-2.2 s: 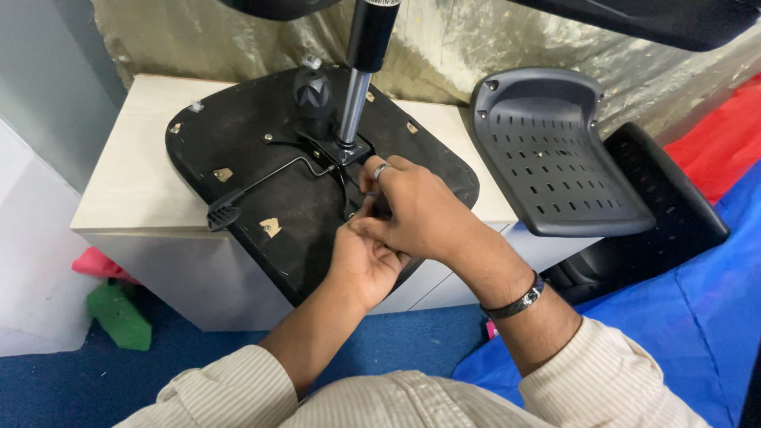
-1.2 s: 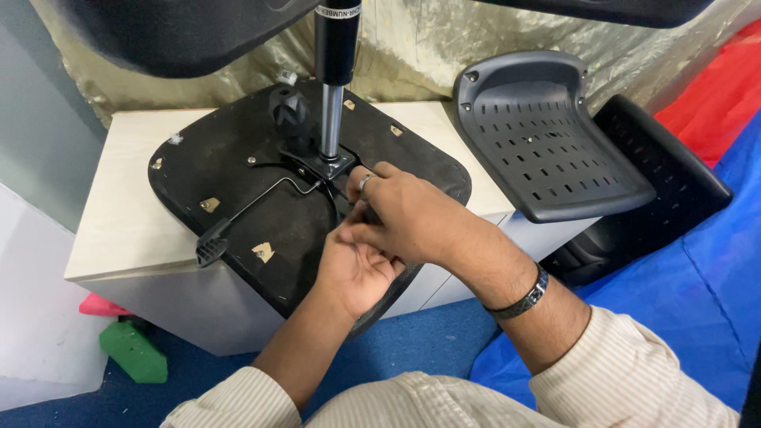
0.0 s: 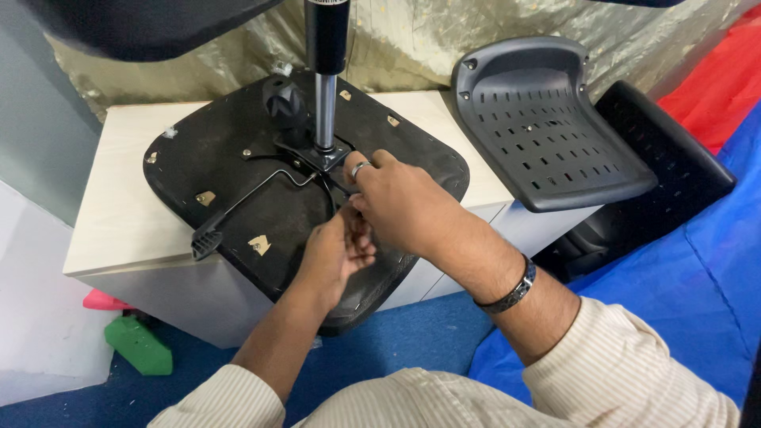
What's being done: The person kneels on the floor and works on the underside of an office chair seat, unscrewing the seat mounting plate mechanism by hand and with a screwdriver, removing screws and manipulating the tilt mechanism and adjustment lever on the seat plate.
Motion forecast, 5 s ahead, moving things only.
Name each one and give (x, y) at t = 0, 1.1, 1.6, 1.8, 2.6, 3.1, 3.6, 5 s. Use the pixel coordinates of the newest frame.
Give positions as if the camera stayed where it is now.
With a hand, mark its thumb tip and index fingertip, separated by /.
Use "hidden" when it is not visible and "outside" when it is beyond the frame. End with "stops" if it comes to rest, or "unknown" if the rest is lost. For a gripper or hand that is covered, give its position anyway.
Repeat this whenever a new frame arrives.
black-handled screwdriver: (359, 204) (357, 174) (339, 181) (348, 170) (351, 175) (349, 172) (351, 169) (342, 175)
left hand: (354, 194)/(370, 222) (354, 204)/(348, 169) (367, 195)/(337, 174) (357, 199)/(351, 174) (363, 202)/(343, 175) (364, 196)/(348, 180) (364, 194)/(347, 173) (350, 200)/(341, 169)
right hand: (359, 207)/(358, 176) (353, 187)/(337, 161) (347, 176)/(328, 158) (351, 174)/(331, 150) (340, 182)/(325, 156) (344, 175)/(333, 155) (344, 166)/(334, 152) (333, 179)/(320, 159)

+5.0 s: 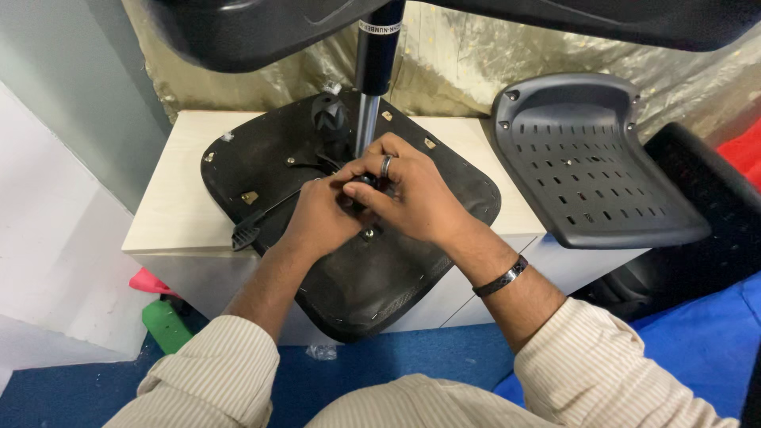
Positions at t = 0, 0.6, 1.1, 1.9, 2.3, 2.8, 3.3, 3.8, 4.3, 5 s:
black-handled screwdriver: (365, 188) (361, 190) (374, 191) (376, 189) (375, 184) (385, 189) (368, 214) (359, 222) (356, 222) (360, 212)
left hand: (371, 213)/(366, 183) (374, 218)/(365, 204) (376, 216)/(370, 192) (380, 212)/(378, 179) (385, 203)/(371, 181) (367, 258)/(350, 228) (354, 236)/(352, 228) (362, 221)/(336, 224) (353, 227)/(343, 229) (363, 231)/(353, 228)
right hand: (355, 190)/(346, 171) (364, 198)/(353, 170) (366, 194)/(362, 174) (366, 194)/(360, 169) (364, 185)/(359, 161) (382, 174)/(387, 168) (380, 223)/(366, 209) (364, 215)/(376, 206) (341, 231)/(353, 193) (344, 207)/(348, 181)

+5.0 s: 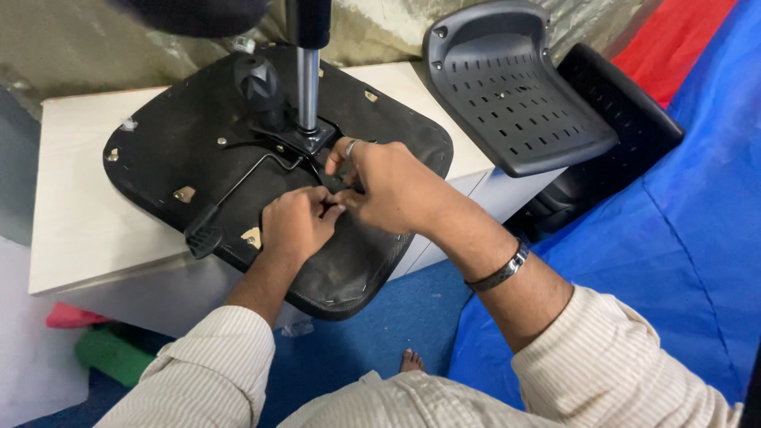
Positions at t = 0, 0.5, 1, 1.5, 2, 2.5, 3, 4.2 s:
black-handled screwdriver: (352, 190) (336, 192) (347, 193) (345, 198) (348, 189) (348, 187) (343, 194) (337, 200)
left hand: (341, 208)/(329, 206) (342, 213)/(333, 203) (347, 209)/(334, 201) (345, 206)/(336, 197) (345, 202)/(336, 199) (347, 202)/(338, 199) (343, 204)/(332, 197) (351, 199)/(341, 185)
right hand: (336, 189)/(330, 159) (331, 195)/(329, 167) (334, 170)/(349, 161) (335, 188)/(347, 169) (328, 172)/(350, 154) (334, 173)/(346, 140) (335, 183)/(344, 149) (320, 172)/(353, 163)

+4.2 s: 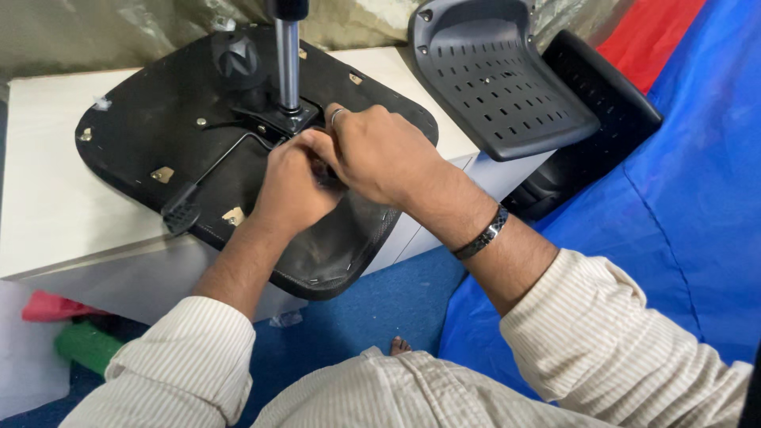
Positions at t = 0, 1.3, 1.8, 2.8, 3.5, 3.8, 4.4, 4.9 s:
black-handled screwdriver: (327, 172) (327, 188) (315, 184) (333, 195) (339, 191) (333, 194) stops
left hand: (341, 173)/(330, 158) (307, 160)/(288, 165) (309, 170)/(302, 169) (324, 174)/(346, 175) (319, 175)/(348, 186) (315, 178)/(331, 175) (305, 171)/(332, 181) (313, 183)/(334, 186)
right hand: (309, 140)/(343, 132) (336, 198)/(322, 170) (321, 186)/(298, 140) (302, 200)/(313, 161) (308, 211)/(324, 171) (313, 211)/(312, 179) (318, 226)/(305, 185) (314, 220)/(298, 188)

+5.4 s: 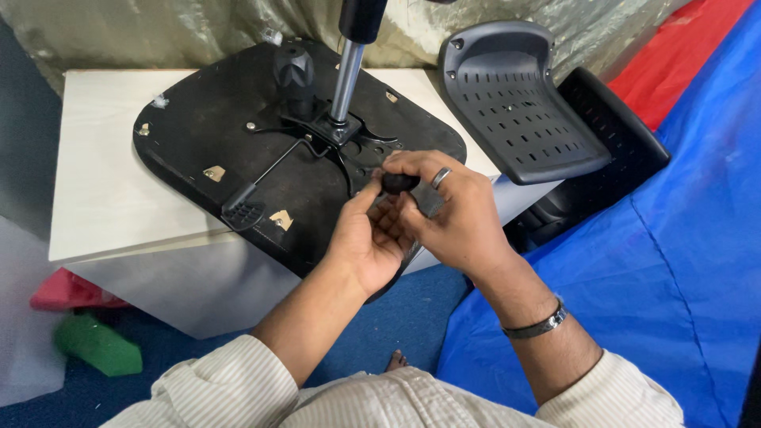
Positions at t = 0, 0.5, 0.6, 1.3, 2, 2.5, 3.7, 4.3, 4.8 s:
black-handled screwdriver: (397, 184) (395, 180) (394, 186) (376, 197) (381, 166) (393, 169) (385, 185) stops
left hand: (370, 172)/(392, 191) (363, 160)/(395, 184) (370, 162)/(393, 171) (356, 179)/(387, 171) (362, 157)/(378, 171) (374, 159)/(396, 157) (370, 153)/(407, 177) (374, 166)/(396, 175) (368, 169)/(392, 174)
right hand: (403, 199)/(396, 167) (396, 193)/(393, 155) (394, 198)/(388, 162) (381, 211)/(367, 173) (381, 163)/(391, 142) (384, 166)/(410, 150) (398, 189)/(391, 162) (386, 197)/(386, 162) (371, 201)/(376, 162)

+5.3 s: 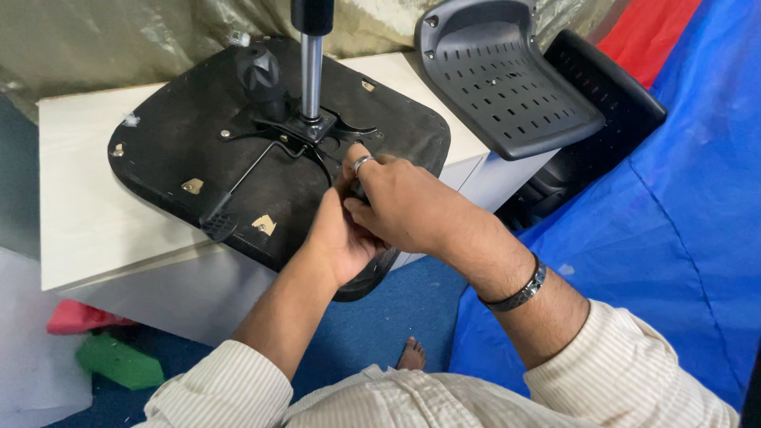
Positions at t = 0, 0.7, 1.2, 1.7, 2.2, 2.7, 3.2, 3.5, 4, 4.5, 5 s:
black-handled screwdriver: (358, 190) (369, 187) (374, 188) (378, 188) (382, 189) (383, 204) (386, 203) (400, 179) (428, 174) (435, 174) (438, 178)
left hand: (348, 163)/(385, 174) (358, 164)/(371, 197) (353, 166)/(386, 190) (363, 184)/(377, 188) (357, 186)/(366, 190) (369, 189)/(371, 191) (367, 196)/(383, 195) (341, 185)/(335, 188) (334, 164)/(322, 186) (342, 161)/(335, 182) (345, 164)/(337, 186)
right hand: (339, 205)/(351, 173) (373, 204)/(366, 166) (355, 195)/(362, 167) (360, 188)/(370, 164) (358, 191)/(391, 172) (362, 212)/(395, 189) (382, 216)/(385, 185) (401, 186)/(414, 162) (433, 174)/(449, 169) (443, 171)/(456, 172) (447, 180)/(457, 175)

